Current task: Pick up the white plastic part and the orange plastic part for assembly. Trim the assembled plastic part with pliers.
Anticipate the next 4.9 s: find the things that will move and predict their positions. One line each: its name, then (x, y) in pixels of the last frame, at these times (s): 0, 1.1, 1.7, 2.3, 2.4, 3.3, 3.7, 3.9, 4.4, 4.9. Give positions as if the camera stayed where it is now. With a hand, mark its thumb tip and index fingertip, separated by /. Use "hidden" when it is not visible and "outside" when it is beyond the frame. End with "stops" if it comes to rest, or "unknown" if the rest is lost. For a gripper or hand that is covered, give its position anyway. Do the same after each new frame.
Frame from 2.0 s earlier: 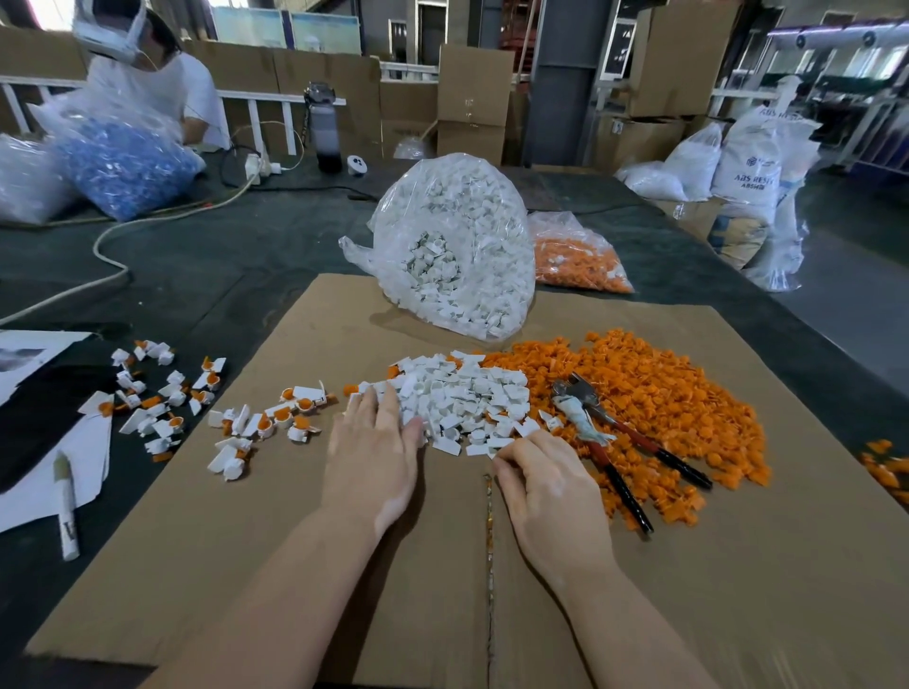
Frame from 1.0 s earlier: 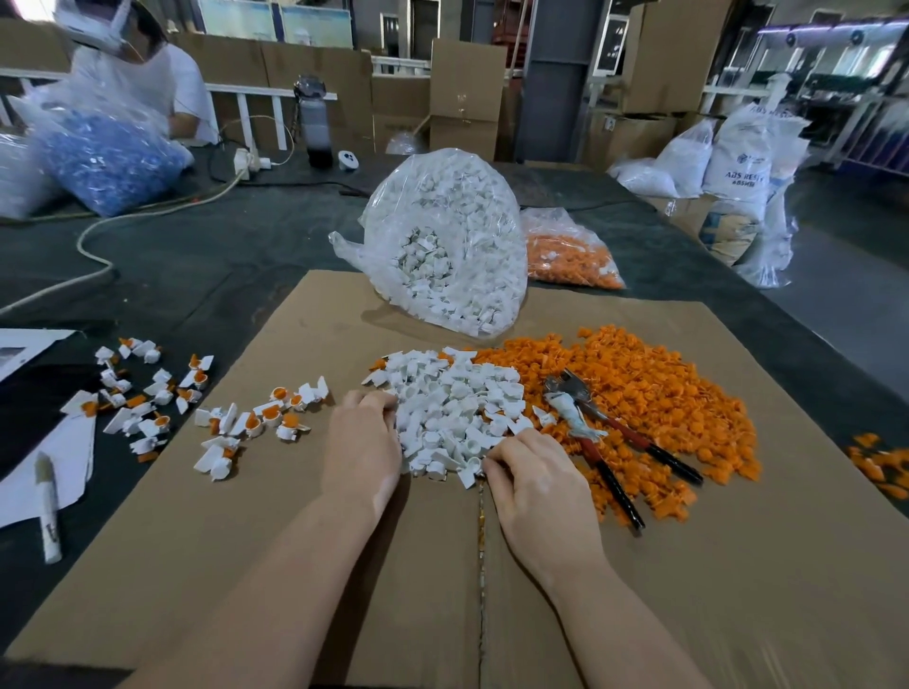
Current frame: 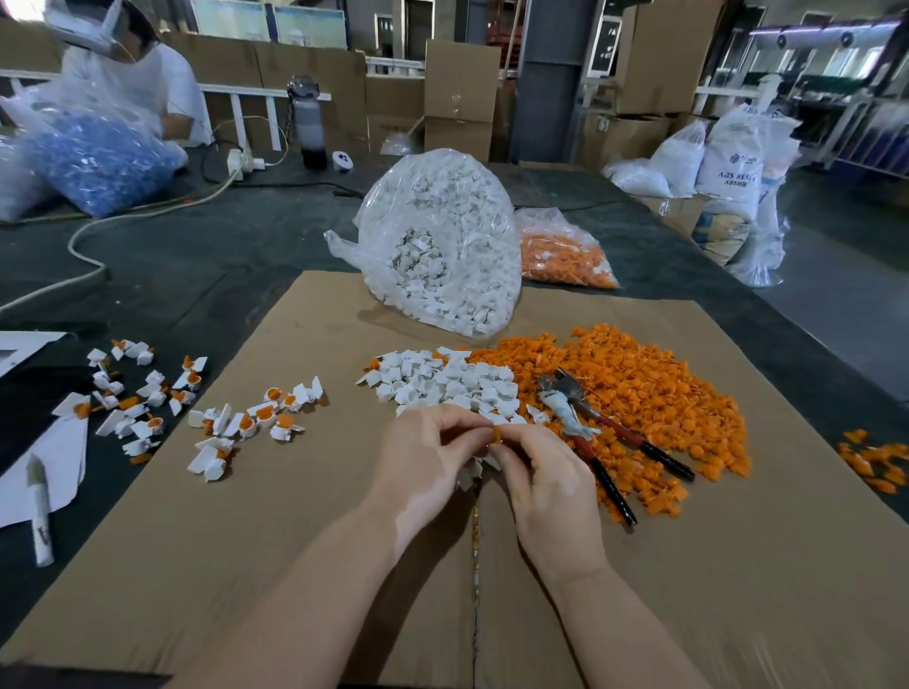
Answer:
pliers with red and black handles: (591, 430) (591, 430) (591, 430) (591, 430) (591, 430) (591, 430) (591, 430) (591, 430) (589, 429) (500, 461)
small white plastic part: hidden (468, 449) (453, 447) (458, 447) (458, 450) (457, 448) (457, 447) (455, 443) (450, 431) (439, 415)
small orange plastic part: (496, 433) (491, 447) (482, 445) (474, 452) (474, 455) (467, 456) (469, 455) (467, 450) (460, 437) (448, 418)
left hand: (491, 427)/(504, 428) (467, 444)/(478, 439) (464, 449)/(462, 433) (461, 455)/(462, 450) (459, 457)/(462, 453) (454, 447)/(464, 445) (466, 448)/(463, 443) (462, 446)/(459, 442) (459, 432)/(458, 432) (446, 415)/(446, 417)
right hand: (493, 444)/(490, 433) (501, 449)/(493, 443) (489, 448)/(489, 452) (487, 457)/(494, 471) (488, 462)/(499, 478) (469, 463)/(463, 439) (469, 464)/(465, 439) (524, 429)/(534, 404) (572, 426)/(619, 425) (497, 468)/(525, 497)

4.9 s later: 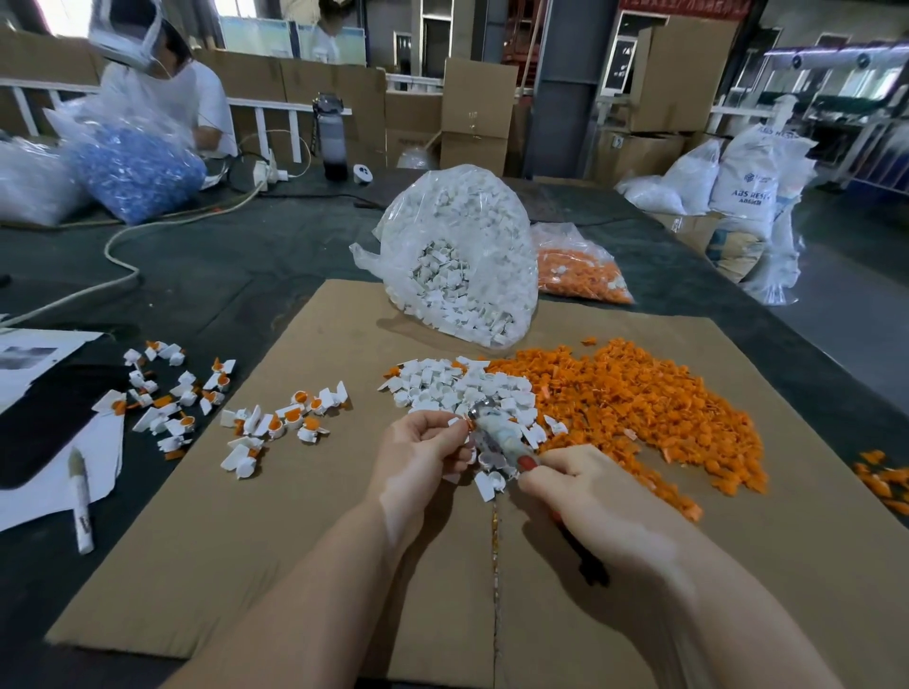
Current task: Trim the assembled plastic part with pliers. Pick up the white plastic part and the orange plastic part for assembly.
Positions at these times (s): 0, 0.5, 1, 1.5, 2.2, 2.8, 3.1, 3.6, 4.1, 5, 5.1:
pliers with red and black handles: (523, 466) (517, 475) (517, 478) (515, 483) (508, 483) (604, 446) (614, 449) stops
small white plastic part: (460, 422) (456, 421) (456, 423) (452, 423) (447, 423) (473, 439) (476, 446) (480, 460) (430, 435) hidden hidden
small orange plastic part: (469, 425) hidden hidden hidden hidden (474, 450) (464, 445) (447, 436) (429, 427) hidden hidden
left hand: (466, 422)/(466, 424) (458, 424)/(460, 421) (457, 423)/(459, 422) (455, 425)/(457, 423) (449, 427)/(450, 421) (463, 430)/(483, 417) (468, 442)/(487, 423) (491, 474)/(496, 432) (442, 428)/(448, 415) (469, 457)/(466, 451) (504, 471)/(490, 462)
right hand: (517, 473)/(545, 503) (507, 489)/(531, 492) (507, 496)/(530, 497) (504, 495)/(524, 493) (495, 497)/(518, 492) (569, 445)/(618, 421) (493, 469)/(484, 448) (494, 468)/(492, 467) (519, 451)/(520, 451) (540, 467)/(540, 462) (533, 464)/(537, 464)

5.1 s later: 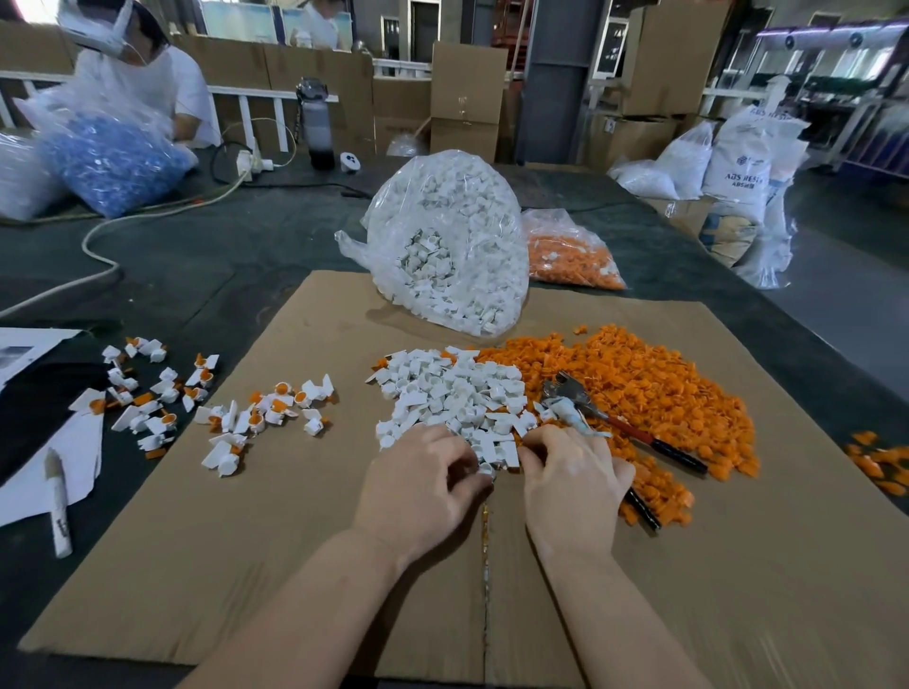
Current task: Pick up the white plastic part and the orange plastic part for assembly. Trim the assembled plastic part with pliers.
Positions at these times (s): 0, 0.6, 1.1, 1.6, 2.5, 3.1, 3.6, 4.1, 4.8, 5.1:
pliers with red and black handles: (605, 436) (605, 436) (605, 436) (605, 436) (605, 436) (605, 436) (605, 436) (605, 436) (588, 425) (530, 441)
small white plastic part: hidden hidden (479, 439) (477, 441) (476, 442) (474, 444) (473, 440) (472, 436) (467, 415) (463, 407)
small orange plastic part: hidden hidden (496, 439) (491, 446) (485, 448) (485, 446) (486, 447) (483, 441) (478, 416) (471, 408)
left hand: (493, 462)/(479, 453) (496, 457)/(486, 455) (480, 447)/(483, 428) (476, 447)/(476, 435) (470, 443)/(483, 429) (470, 443)/(481, 430) (482, 447)/(484, 432) (481, 442)/(478, 428) (477, 417)/(470, 406) (472, 409)/(465, 399)
right hand: (524, 454)/(527, 453) (520, 444)/(513, 435) (504, 442)/(499, 441) (496, 454)/(508, 469) (488, 455)/(481, 423) (490, 454)/(481, 430) (489, 453)/(481, 431) (508, 441)/(514, 411) (574, 416)/(602, 427) (519, 440)/(550, 485)

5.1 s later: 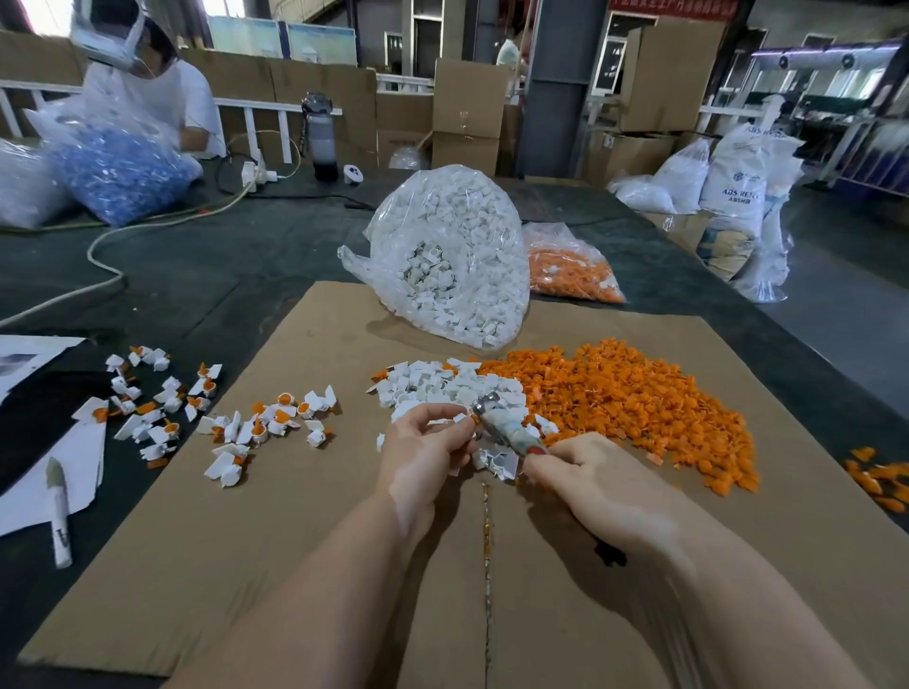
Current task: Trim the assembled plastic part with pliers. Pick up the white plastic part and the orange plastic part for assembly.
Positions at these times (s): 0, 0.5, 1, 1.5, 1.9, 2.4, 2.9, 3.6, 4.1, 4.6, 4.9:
pliers with red and black handles: (533, 455) (533, 454) (528, 462) (523, 468) (560, 438) (595, 446) stops
small white plastic part: (464, 419) (461, 418) (460, 421) (454, 422) (450, 422) (470, 431) (476, 452) hidden hidden hidden hidden
small orange plastic part: (473, 420) hidden hidden hidden (461, 424) (477, 444) (479, 462) hidden hidden hidden hidden
small white plastic part: hidden hidden hidden hidden hidden hidden hidden (400, 464) (400, 464) (417, 452) (411, 448)
left hand: (474, 421)/(467, 411) (467, 424)/(463, 410) (467, 424)/(461, 410) (461, 427)/(456, 416) (458, 424)/(454, 412) (464, 429)/(471, 399) (482, 472)/(497, 434) (319, 412)/(332, 405) (406, 446)/(394, 439) (425, 451)/(428, 438) (420, 441)/(425, 425)
right hand: (521, 453)/(552, 498) (518, 461)/(547, 483) (499, 457)/(530, 482) (495, 461)/(529, 485) (532, 444)/(565, 444) (563, 450)/(609, 419) (493, 464)/(488, 460) (537, 454)/(530, 449) (564, 481)/(550, 455) (552, 463)/(547, 453) (545, 471)/(543, 461)

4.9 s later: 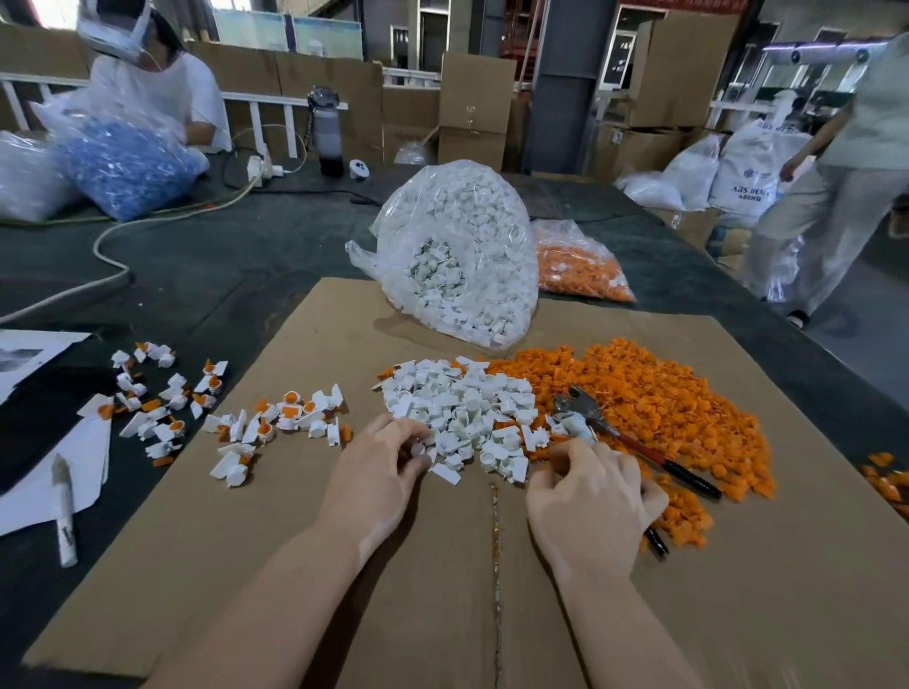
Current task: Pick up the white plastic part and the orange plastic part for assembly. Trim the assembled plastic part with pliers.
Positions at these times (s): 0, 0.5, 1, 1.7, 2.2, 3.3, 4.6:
pliers with red and black handles: (614, 450) (614, 450) (614, 450) (614, 450) (614, 450) (609, 448) (521, 471)
small white plastic part: (419, 449) (449, 445) (480, 445) (485, 462) (477, 455) (474, 432) (454, 419)
small orange plastic part: hidden (536, 446) (504, 451) (496, 466) (488, 460) (484, 437) hidden
left hand: (428, 442)/(433, 426) (469, 447)/(462, 436) (482, 445)/(483, 446) (483, 466)/(482, 470) (472, 459)/(485, 443) (478, 436)/(476, 422) (459, 421)/(456, 412)
right hand: (555, 474)/(553, 464) (543, 455)/(534, 427) (515, 453)/(506, 452) (494, 472)/(512, 492) (492, 467)/(482, 439) (594, 449)/(632, 442) (487, 466)/(530, 490)

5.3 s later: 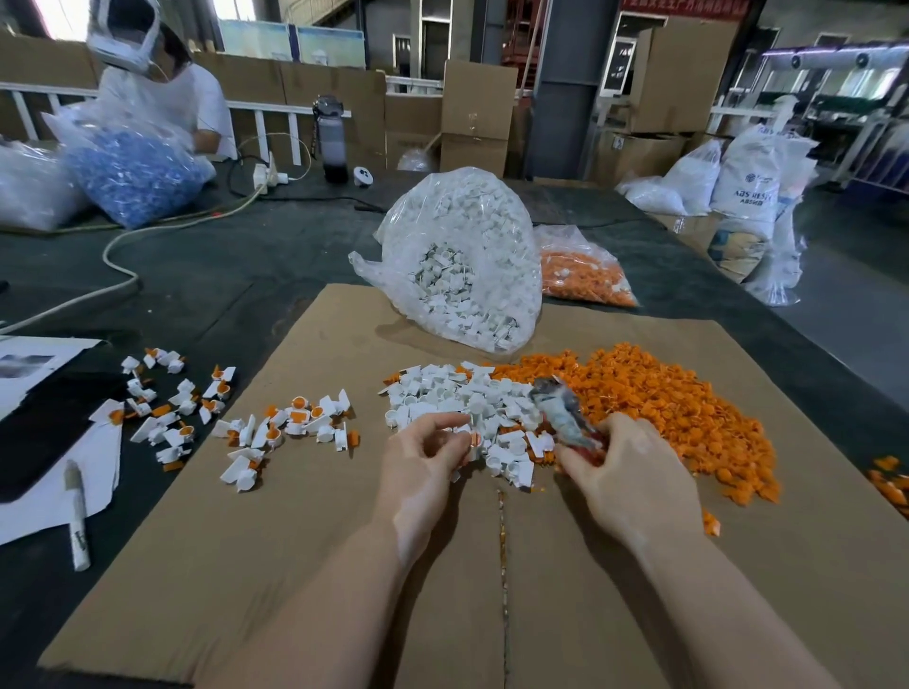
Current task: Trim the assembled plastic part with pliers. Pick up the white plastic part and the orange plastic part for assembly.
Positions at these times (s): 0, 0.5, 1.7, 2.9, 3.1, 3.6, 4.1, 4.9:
pliers with red and black handles: (582, 440) (617, 448) stops
small white plastic part: (464, 430) (481, 441) (401, 427) hidden hidden hidden hidden hidden
small orange plastic part: (473, 439) (486, 454) (399, 417) hidden hidden hidden hidden hidden
small white plastic part: hidden hidden (457, 482) (460, 471) (470, 469) (497, 464) (493, 456) (492, 453)
small orange plastic part: hidden hidden hidden hidden (538, 451) (522, 462) (504, 466) (500, 462)
left hand: (467, 432)/(472, 417) (477, 434)/(486, 421) (409, 422)/(409, 398) (476, 461)/(459, 446) (464, 453)/(476, 440) (497, 462)/(497, 446) (493, 463)/(493, 461) (487, 465)/(497, 441)
right hand: (555, 434)/(594, 432) (546, 454)/(555, 425) (565, 448)/(560, 448) (554, 478)/(564, 465) (536, 464)/(535, 451) (527, 466)/(530, 462) (513, 478)/(526, 488) (504, 472)/(513, 451)

